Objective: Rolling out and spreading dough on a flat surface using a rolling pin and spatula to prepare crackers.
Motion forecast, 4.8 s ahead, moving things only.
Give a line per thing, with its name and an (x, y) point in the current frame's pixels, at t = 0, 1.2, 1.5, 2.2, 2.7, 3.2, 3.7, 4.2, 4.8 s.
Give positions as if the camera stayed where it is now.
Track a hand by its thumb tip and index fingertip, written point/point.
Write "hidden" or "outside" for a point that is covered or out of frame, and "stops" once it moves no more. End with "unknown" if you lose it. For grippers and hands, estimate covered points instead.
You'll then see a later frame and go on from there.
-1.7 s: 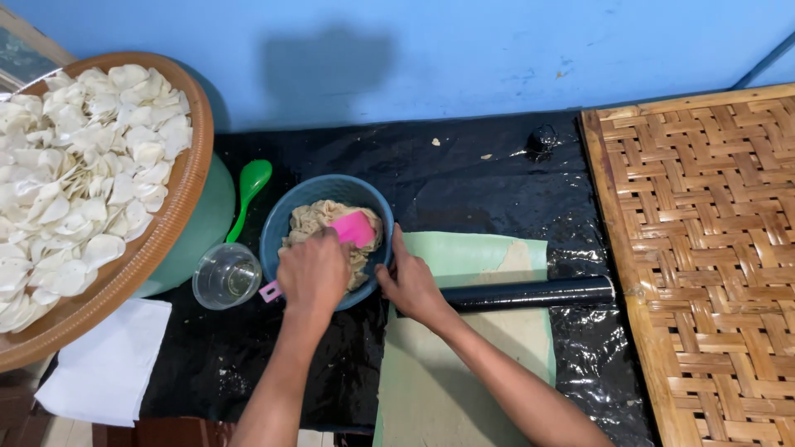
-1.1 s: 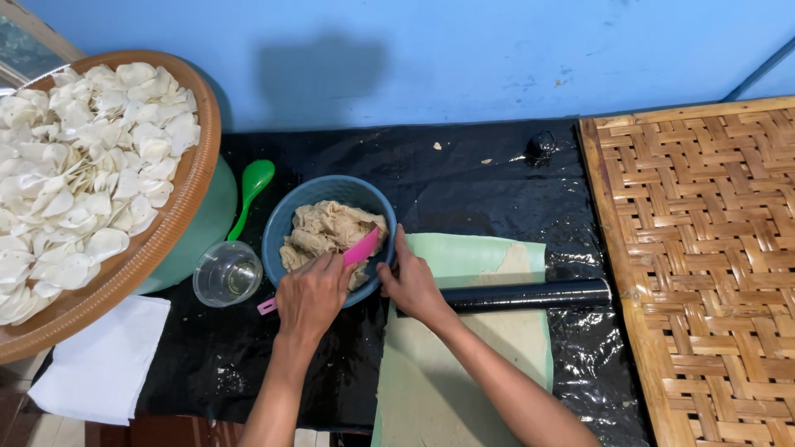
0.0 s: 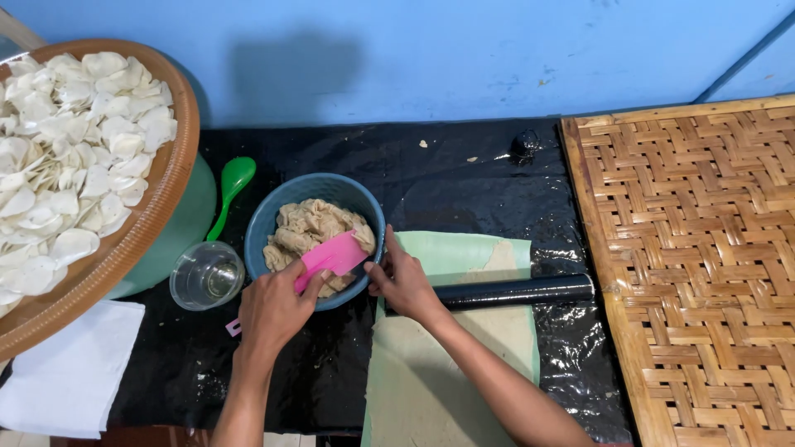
pink spatula: (308, 273) (293, 286) (315, 314) (371, 328) (401, 321) (406, 330) (298, 275) (300, 281) (300, 281)
black rolling pin: (488, 294) (488, 294) (488, 294) (501, 266) (512, 232) (521, 251) (517, 260) (451, 350) (454, 360)
green sheet with flattened dough: (452, 341) (452, 344) (449, 341) (469, 318) (469, 318) (469, 318) (469, 318) (469, 318) (480, 333)
small lump of dough: (360, 237) (323, 239) (349, 269) (404, 281) (444, 274) (448, 283) (450, 276) stops
left hand: (326, 273)/(310, 272) (297, 294)/(291, 308) (320, 323)/(317, 328) (366, 344)/(361, 344) (380, 347)/(414, 302) (390, 349)/(416, 307) (298, 295)/(305, 254) (425, 368)/(430, 320) (426, 376)/(427, 334)
right hand: (367, 266)/(388, 225) (470, 237)/(468, 224) (474, 241)/(451, 232) (474, 280)/(477, 250) (503, 245)/(518, 211) (506, 259)/(520, 225) (503, 264)/(514, 233) (450, 347)/(446, 310) (437, 248)/(411, 231)

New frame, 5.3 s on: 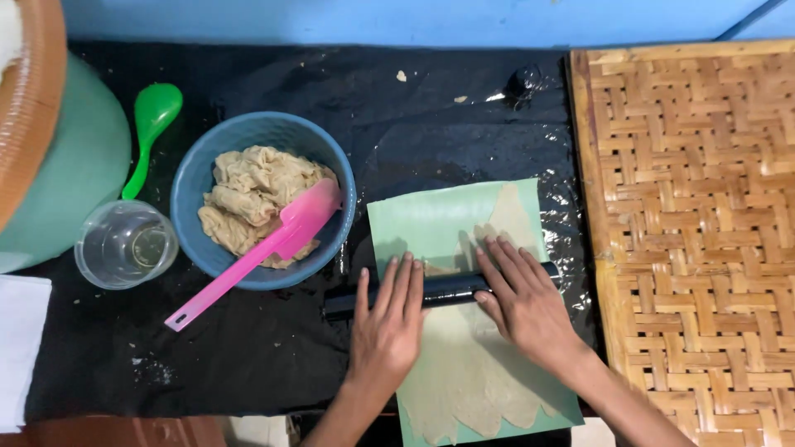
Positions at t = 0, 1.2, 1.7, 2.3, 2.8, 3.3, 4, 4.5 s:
black rolling pin: (443, 291) (446, 307) (446, 272) (446, 292) (448, 243) (455, 269) (456, 242) (454, 225)
green sheet with flattened dough: (470, 313) (470, 313) (470, 313) (470, 313) (476, 293) (478, 324) stops
left hand: (429, 310)/(420, 264) (431, 326)/(425, 288) (438, 247)/(413, 200) (440, 310)/(419, 264) (443, 205)/(413, 156) (440, 293)/(434, 254) (447, 256)/(435, 208) (443, 249)/(437, 206)
right hand: (478, 294)/(482, 248) (482, 305)/(495, 257) (475, 233)/(484, 186) (473, 292)/(494, 240) (466, 191)/(471, 154) (482, 225)/(487, 190) (492, 241)/(500, 199) (494, 193)/(514, 160)

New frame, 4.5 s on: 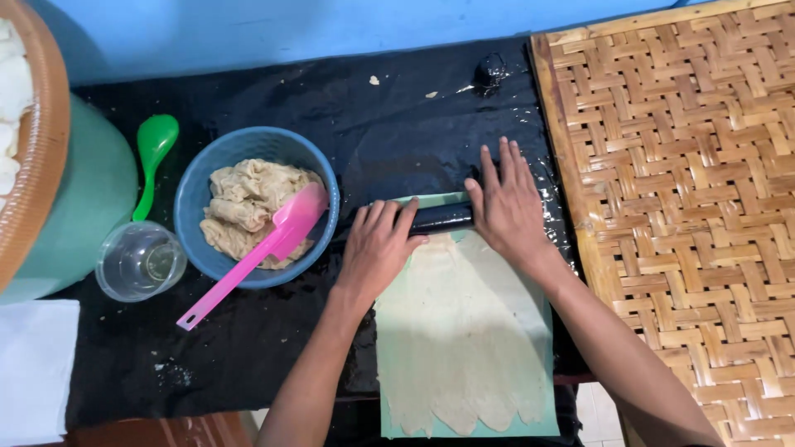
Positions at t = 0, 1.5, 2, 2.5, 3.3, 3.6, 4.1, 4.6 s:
black rolling pin: (437, 219) (448, 233) (452, 262) (450, 222) (451, 221) (447, 201) (447, 199) (453, 187)
left hand: (426, 243)/(415, 201) (442, 223)/(411, 178) (447, 290)/(421, 240) (447, 203)/(414, 155) (434, 204)/(412, 165) (433, 162)/(402, 122) (430, 197)/(417, 177) (435, 194)/(420, 155)
right hand: (471, 183)/(488, 149) (474, 210)/(493, 165) (481, 273)/(501, 226) (470, 195)/(485, 150) (465, 200)/(473, 159) (460, 158)/(466, 122) (463, 131)/(476, 111) (485, 122)/(485, 123)

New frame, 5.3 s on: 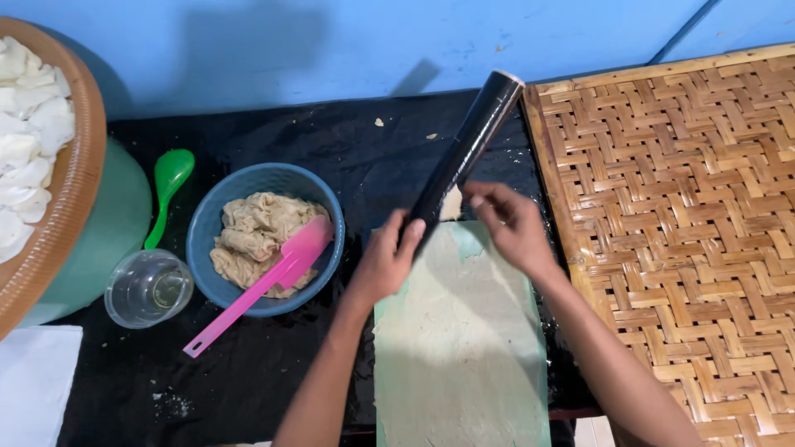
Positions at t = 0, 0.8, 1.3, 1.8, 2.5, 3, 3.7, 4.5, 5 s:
black rolling pin: (450, 176) (410, 201) (442, 238) (452, 252) (452, 264) (451, 274) (452, 265) (446, 282) (444, 244)
left hand: (421, 221)/(412, 214) (395, 253)/(386, 250) (416, 273)/(394, 246) (438, 271)/(428, 231) (453, 275)/(427, 230) (454, 290)/(429, 243) (459, 285)/(436, 239) (436, 300)/(438, 267) (451, 229)/(428, 187)
right hand: (478, 199)/(472, 188) (467, 260)/(474, 251) (501, 256)/(499, 246) (488, 245)/(494, 206) (490, 274)/(501, 232) (486, 292)/(501, 249) (485, 277)/(503, 235) (492, 281)/(513, 238) (479, 210)/(495, 168)

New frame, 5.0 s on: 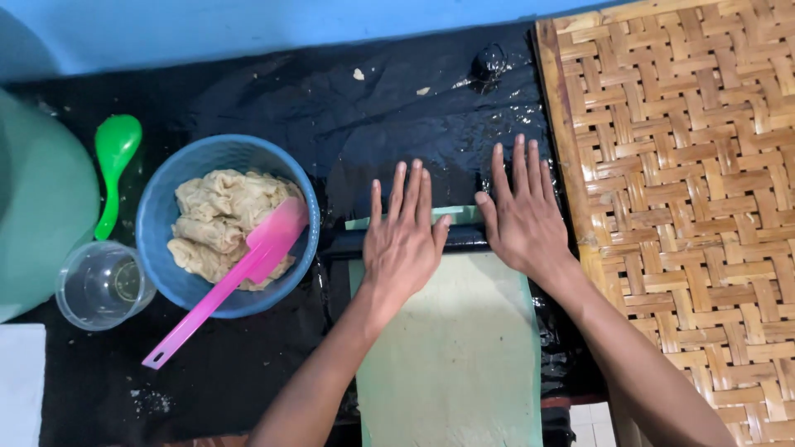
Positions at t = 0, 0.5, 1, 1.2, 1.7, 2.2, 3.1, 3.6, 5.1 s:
black rolling pin: (441, 238) (440, 263) (433, 215) (430, 203) (436, 197) (443, 211) (437, 167) (440, 161) (442, 149)
left hand: (449, 222)/(422, 173) (456, 276)/(427, 219) (451, 194)/(420, 150) (446, 163)/(413, 119) (440, 151)/(414, 113) (432, 226)/(418, 184) (421, 183)/(407, 149) (404, 162)/(394, 153) (415, 176)/(416, 137)
right hand: (481, 198)/(500, 148) (482, 269)/(504, 221) (473, 186)/(489, 141) (473, 157)/(486, 117) (476, 127)/(491, 101) (479, 201)/(492, 163) (484, 92)/(492, 91) (505, 147)/(501, 119) (490, 173)/(486, 164)

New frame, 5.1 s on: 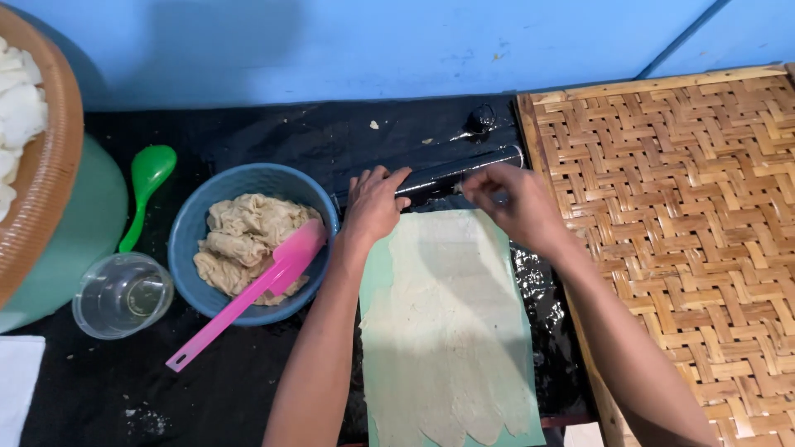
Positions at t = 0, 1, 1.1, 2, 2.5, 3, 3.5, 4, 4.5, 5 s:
black rolling pin: (431, 180) (433, 177) (434, 177) (434, 180) (435, 175) (449, 232) (442, 232) (442, 268) (438, 236) (434, 244)
left hand: (407, 202)/(410, 169) (409, 202)/(413, 167) (411, 201)/(413, 166) (412, 201)/(412, 168) (412, 199)/(412, 167) (418, 251)/(425, 216) (427, 255)/(421, 204) (447, 298)/(434, 261) (449, 211)/(424, 171) (452, 223)/(426, 182)
right hand: (475, 193)/(472, 185) (475, 258)/(473, 235) (476, 260)/(475, 236) (494, 253)/(495, 233) (518, 210)/(521, 193) (523, 243)/(529, 239) (485, 209)/(496, 175) (491, 289)/(502, 247) (477, 209)/(486, 177) (474, 224)/(485, 189)

